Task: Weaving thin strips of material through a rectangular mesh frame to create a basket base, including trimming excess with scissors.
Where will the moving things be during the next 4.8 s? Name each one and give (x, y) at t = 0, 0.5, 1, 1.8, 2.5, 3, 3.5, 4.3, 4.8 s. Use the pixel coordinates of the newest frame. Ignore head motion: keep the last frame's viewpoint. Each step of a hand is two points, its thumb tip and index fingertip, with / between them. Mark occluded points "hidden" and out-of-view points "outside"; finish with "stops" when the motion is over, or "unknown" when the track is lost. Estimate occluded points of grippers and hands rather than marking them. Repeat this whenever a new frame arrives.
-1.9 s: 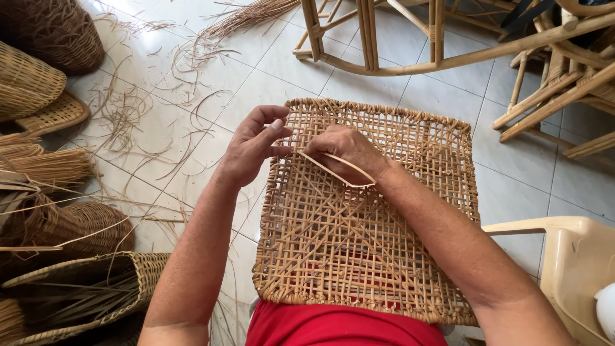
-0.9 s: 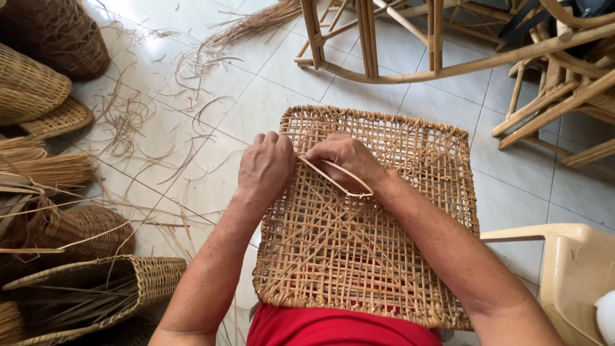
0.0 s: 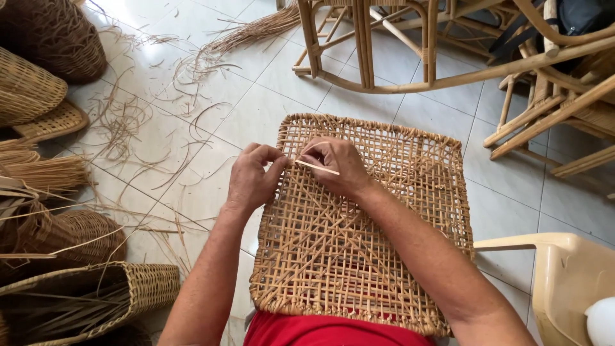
thin rattan weaving strip: (333, 172) (336, 174) (365, 225) (348, 220) (356, 235) (356, 237) (350, 243) (347, 244) (353, 240)
left hand: (288, 160)/(282, 159) (285, 157)/(283, 154) (280, 162)/(286, 159) (296, 174)/(299, 176) (225, 200)/(247, 207) (263, 187)/(263, 173) (299, 188)/(296, 184) (292, 199)/(290, 207) (299, 208)/(294, 213)
right hand: (302, 159)/(304, 161) (300, 158)/(298, 161) (331, 171)/(321, 174) (324, 196)/(311, 194) (334, 177)/(326, 178) (322, 194)/(315, 192) (309, 211)/(299, 206) (309, 212)/(301, 214) (310, 206)/(302, 207)

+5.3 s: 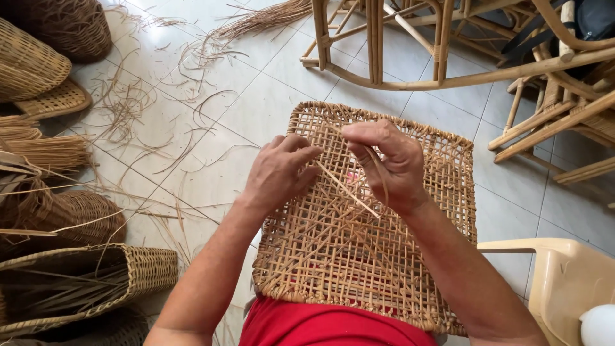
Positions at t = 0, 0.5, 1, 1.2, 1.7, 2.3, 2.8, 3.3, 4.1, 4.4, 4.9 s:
thin rattan weaving strip: (379, 213) (332, 194) (343, 202) (345, 205) (356, 204) (369, 198) (374, 201) (377, 187) (368, 195) (356, 196) (334, 209)
left hand: (315, 166)/(321, 152) (315, 177)/(312, 171) (316, 191)/(321, 187) (317, 192)/(322, 185) (321, 193)/(322, 186) (302, 146)/(306, 146) (316, 134)/(316, 131) (313, 141)/(312, 141) (293, 167)/(303, 156) (296, 178)/(312, 167) (299, 182)/(308, 175)
right hand: (350, 142)/(342, 137) (340, 151)/(328, 148) (334, 146)/(329, 143) (322, 149)/(319, 144) (320, 154)/(310, 153) (312, 163)/(299, 160) (330, 132)/(325, 124) (328, 137)/(321, 140) (327, 156)/(319, 158) (325, 156)/(315, 155) (313, 158)/(320, 164)

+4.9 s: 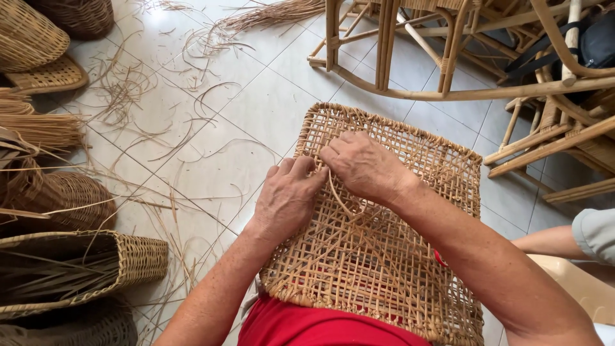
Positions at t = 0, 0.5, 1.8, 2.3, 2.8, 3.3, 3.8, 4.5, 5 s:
thin rattan weaving strip: (348, 211) (352, 186) (381, 181) (386, 190) (386, 191) (385, 191) (382, 191) stops
left hand: (316, 181)/(325, 175) (317, 182)/(329, 173) (319, 183)/(334, 170) (319, 184)/(334, 173) (311, 140)/(322, 121) (333, 134)/(334, 110) (331, 125)/(328, 107) (329, 122)/(326, 107) (366, 134)/(356, 117)
right hand: (331, 158)/(336, 164) (329, 149)/(326, 157) (340, 147)/(333, 154) (342, 156)/(336, 159) (344, 156)/(338, 161) (344, 154)/(336, 158) (344, 156)/(338, 160) stops

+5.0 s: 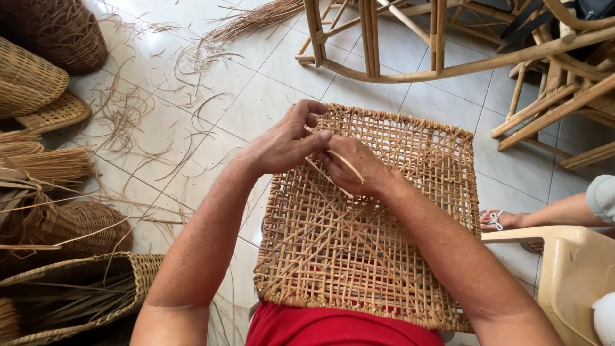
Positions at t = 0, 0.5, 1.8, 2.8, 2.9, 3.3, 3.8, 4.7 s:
thin rattan weaving strip: (361, 184) (361, 183) (389, 204) (385, 210) (385, 211) (384, 211) (388, 195) (354, 183)
left hand: (332, 129)/(325, 113) (314, 121)/(310, 108) (302, 146)/(316, 144) (318, 156)/(321, 149) (318, 155)/(321, 149) (308, 151)/(313, 150) (306, 167)/(307, 148) (329, 219)/(337, 207)
right hand: (322, 153)/(319, 160) (320, 152)/(316, 159) (342, 154)/(329, 153) (333, 155)/(326, 161) (332, 157)/(326, 165) (328, 161)/(325, 156) (333, 138)/(324, 136) (310, 145)/(306, 146)

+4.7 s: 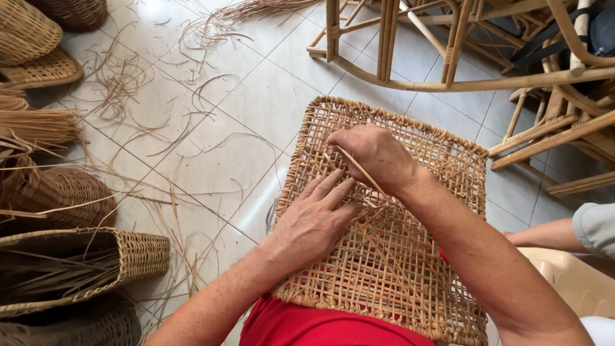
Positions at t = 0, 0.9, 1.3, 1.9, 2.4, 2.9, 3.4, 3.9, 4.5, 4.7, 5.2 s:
thin rattan weaving strip: (377, 187) (343, 183) (379, 184) (387, 199) (385, 205) (391, 193) (391, 195) (370, 164) (302, 83) (295, 82) (314, 132)
left hand: (349, 222)/(356, 210) (354, 232)/(360, 223) (361, 238)/(369, 222) (359, 242)/(369, 223) (358, 243)/(369, 224) (308, 155)/(311, 144) (318, 152)/(316, 152) (309, 145)/(306, 146) (311, 145)/(306, 144) (310, 144)/(306, 143) (298, 138)/(297, 138)
right hand: (336, 143)/(331, 144) (308, 138)/(314, 151) (326, 141)/(324, 142) (334, 147)/(327, 147) (335, 149)/(328, 149) (333, 154)/(328, 153) (336, 155)/(331, 157) (329, 137)/(326, 135) (320, 155)/(322, 130) (316, 148)/(317, 129) (322, 154)/(318, 144)

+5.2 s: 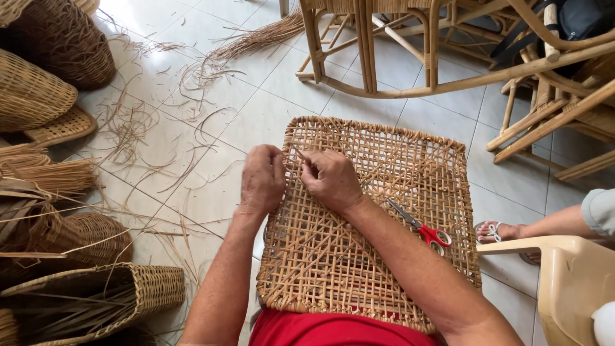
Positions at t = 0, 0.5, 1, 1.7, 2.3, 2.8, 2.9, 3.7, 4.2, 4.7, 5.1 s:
thin rattan weaving strip: (293, 150) (251, 141) (263, 132) (235, 133) (218, 120) (226, 100) (220, 89) (260, 139) (258, 150) (256, 151) (209, 110)
left hand: (280, 157)/(280, 158) (222, 125)/(224, 125) (272, 135)/(283, 141) (231, 127)/(241, 127) (277, 144)/(284, 138) (266, 112)/(279, 115) (267, 107)/(279, 110) (290, 143)/(287, 146) (292, 141)/(288, 149) (283, 142)/(283, 147) (282, 141)/(282, 148)
right hand: (303, 169)/(298, 160) (305, 172)/(296, 160) (306, 177)/(306, 176) (311, 173)/(311, 154) (309, 177)/(303, 155) (308, 170)/(297, 154) (307, 171)/(302, 158) (309, 174)/(306, 174) (309, 173)/(305, 173) (312, 177)/(302, 171) (326, 172)/(311, 160)

